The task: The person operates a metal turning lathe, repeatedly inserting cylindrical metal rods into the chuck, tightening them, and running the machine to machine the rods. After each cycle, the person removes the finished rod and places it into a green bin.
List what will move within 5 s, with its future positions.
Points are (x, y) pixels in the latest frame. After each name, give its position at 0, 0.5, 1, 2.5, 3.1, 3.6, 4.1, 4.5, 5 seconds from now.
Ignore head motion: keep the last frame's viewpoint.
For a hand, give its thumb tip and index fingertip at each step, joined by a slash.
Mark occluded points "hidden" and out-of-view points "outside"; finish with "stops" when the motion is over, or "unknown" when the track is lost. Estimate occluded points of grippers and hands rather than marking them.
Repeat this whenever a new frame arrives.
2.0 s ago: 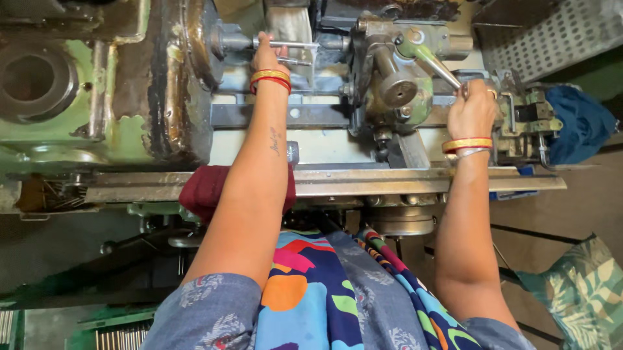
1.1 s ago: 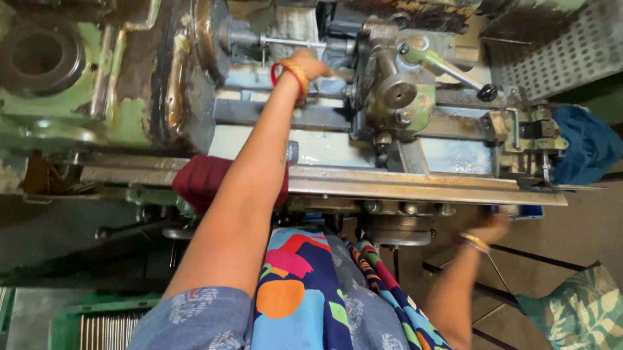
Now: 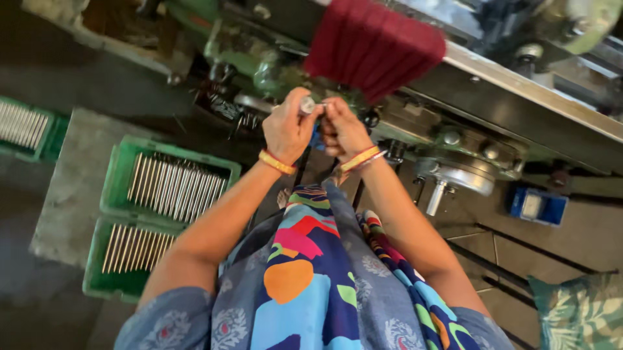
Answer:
steel rod: (307, 105) (298, 124) (160, 177) hidden hidden hidden hidden hidden hidden
steel rod: hidden hidden hidden (214, 145) (305, 105) (270, 109) (238, 112) (216, 141) (220, 132)
metal lathe dog clamp: (311, 105) (299, 122) (388, 120) (337, 101) (309, 102) (274, 106) (240, 110) (218, 139) (222, 129)
left hand: (318, 108)/(307, 95) (315, 134)/(300, 124) (176, 176)/(176, 169) (223, 148)/(218, 134) (311, 105)/(302, 92) (331, 132)/(316, 128) (259, 103)/(240, 116) (233, 129)/(221, 145) (238, 119)/(223, 135)
right hand: (329, 105)/(324, 111) (321, 115)/(319, 122) (399, 125)/(396, 132) (351, 108)/(346, 116) (330, 104)/(328, 106) (327, 132)/(332, 164) (391, 141)/(385, 145) (403, 152)/(397, 157) (401, 148)/(395, 153)

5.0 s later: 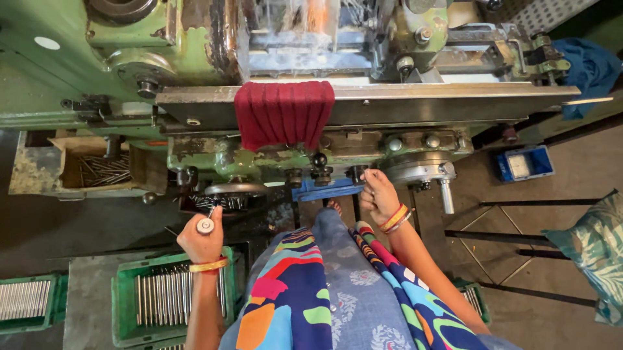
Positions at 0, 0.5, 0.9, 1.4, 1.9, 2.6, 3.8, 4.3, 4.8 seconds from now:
steel rod: (205, 226) (203, 231) (214, 228) (238, 216) (273, 187) (307, 140) (332, 36) (336, 36) (339, 36)
metal lathe dog clamp: (206, 223) (205, 228) (216, 226) (239, 214) (275, 184) (310, 138) (302, 18) (305, 16) (309, 15)
tailstock lever with black knob: hidden outside outside outside outside outside (463, 21) stops
left hand: (218, 207)/(209, 227) (217, 212)/(208, 232) (230, 212)/(217, 230) (254, 201)/(239, 213) (290, 169)/(270, 184) (335, 118)/(308, 131) (312, 4)/(316, 11) (315, 5)/(319, 12) (316, 5)/(321, 11)
right hand: (369, 172)/(366, 178) (357, 178)/(355, 185) (360, 192)/(358, 199) (369, 186)/(365, 194) (398, 158)/(394, 162) (474, 102)/(471, 105) (489, 50)/(489, 41) (493, 45)/(493, 40) (494, 46)/(494, 40)

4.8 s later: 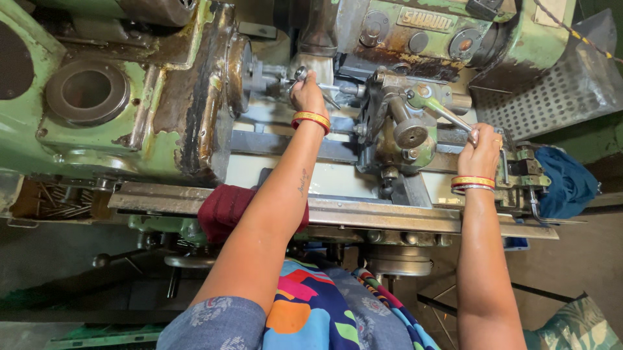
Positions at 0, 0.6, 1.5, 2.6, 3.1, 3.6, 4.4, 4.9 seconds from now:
steel rod: (324, 87) (324, 87) (324, 87) (314, 100) (319, 95) (273, 167) (211, 265) (198, 277)
steel rod: (328, 98) (328, 97) (327, 97) (315, 89) (311, 88) (302, 80) hidden hidden
metal lathe dog clamp: (284, 83) (284, 83) (284, 83) hidden hidden hidden (224, 226) (248, 261)
metal lathe dog clamp: (301, 74) (301, 73) (303, 74) (286, 84) (279, 83) (273, 76) hidden hidden
left hand: (309, 66)/(314, 71) (309, 66)/(315, 75) (312, 64)/(317, 72) (292, 65)/(297, 74) (289, 64)/(286, 64) (344, 114)/(323, 95) (235, 223)/(221, 216) (262, 251)/(248, 240)
right hand: (474, 134)/(474, 128) (473, 133)/(473, 128) (473, 132)/(474, 129) (477, 123)/(477, 127) (487, 137)/(485, 123) (490, 234)/(490, 226) (278, 214)/(274, 221) (271, 234)/(270, 245)

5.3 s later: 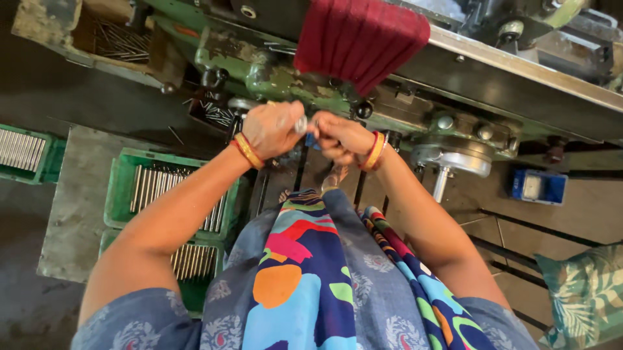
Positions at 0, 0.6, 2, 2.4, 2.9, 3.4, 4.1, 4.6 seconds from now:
steel rod: (268, 125) (262, 138) hidden hidden hidden hidden hidden hidden
steel rod: hidden hidden hidden hidden (172, 205) (284, 141) (256, 133) (235, 127)
metal lathe dog clamp: (303, 125) (290, 95) (315, 104) (311, 109) (297, 107) (286, 114) (260, 120) (239, 124)
left hand: (309, 131)/(295, 118) (271, 140)/(262, 134) (225, 258)/(217, 246) (226, 246)/(223, 241) (184, 197)/(167, 192) (289, 124)/(284, 108) (309, 139)/(295, 143) (257, 114)/(238, 127)
right hand: (320, 123)/(319, 135) (311, 100)/(308, 107) (333, 104)/(332, 111) (329, 107)/(329, 112) (312, 115)/(310, 119) (313, 113)/(311, 127) (306, 142)/(314, 169) (364, 123)/(355, 131)

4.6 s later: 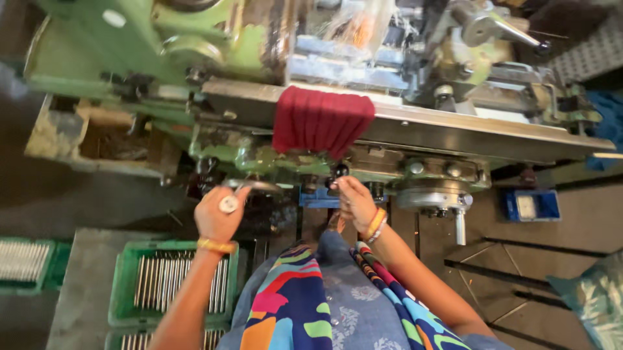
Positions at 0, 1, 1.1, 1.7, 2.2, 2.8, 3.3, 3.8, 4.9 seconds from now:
steel rod: (228, 204) (205, 207) (199, 206) (194, 213) (191, 208) (203, 209) (248, 206) (323, 35) (360, 51)
metal lathe dog clamp: (232, 201) (208, 205) (201, 204) (197, 211) (194, 207) (206, 207) (252, 205) (306, 2) (333, 31)
tailstock lever with black knob: (516, 34) hidden hidden hidden hidden hidden hidden (493, 56) (484, 70)
left hand: (246, 189)/(231, 204) (224, 194)/(213, 211) (219, 193)/(206, 212) (216, 201)/(201, 220) (215, 198)/(197, 217) (228, 200)/(211, 215) (274, 197)/(256, 206) outside/(326, 10) (342, 20)/(348, 24)
right hand: (343, 180)/(338, 188) (371, 190)/(365, 195) (368, 192)/(362, 196) (365, 196)/(358, 202) (354, 201)/(348, 206) (350, 204)/(343, 209) (336, 206)/(330, 204) (526, 71)/(537, 65) (511, 84)/(511, 82)

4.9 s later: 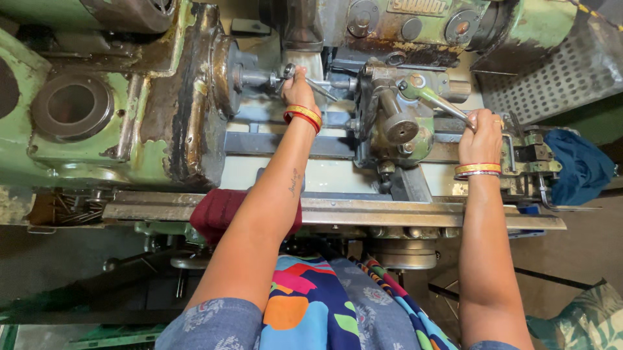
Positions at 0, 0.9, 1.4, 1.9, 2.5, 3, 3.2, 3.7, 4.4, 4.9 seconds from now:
steel rod: (315, 83) (315, 83) (315, 83) (315, 83) (313, 95) (308, 101) (308, 99) (307, 101) (226, 178) (146, 254)
steel rod: (319, 89) (320, 89) (321, 89) (322, 87) (315, 78) (309, 83) (310, 79) (308, 81) (284, 79) hidden
metal lathe dog clamp: (289, 71) (288, 70) (291, 69) (292, 68) (284, 73) (281, 79) (278, 79) (273, 80) (249, 79) hidden
metal lathe dog clamp: (274, 80) (274, 80) (274, 80) (274, 80) hidden hidden hidden hidden hidden (136, 190)
tailstock lever with black knob: (445, 105) (445, 104) (447, 104) (448, 101) (443, 104) (456, 97) (449, 100) (449, 106) hidden hidden
left hand: (297, 61)/(304, 63) (298, 61)/(305, 67) (300, 58)/(306, 66) (302, 57)/(307, 66) (289, 52)/(294, 58) (282, 58)/(290, 66) (279, 56)/(290, 58) (274, 55)/(287, 61) (284, 128)/(261, 117) (137, 208)/(118, 215)
right hand: (473, 119)/(473, 117) (474, 121)/(475, 116) (475, 118)/(468, 124) (477, 117)/(469, 123) (470, 129)/(471, 127) (486, 107)/(484, 109) (479, 114)/(475, 121) (521, 136)/(517, 122) (457, 228)/(470, 213) (355, 239)/(358, 223)

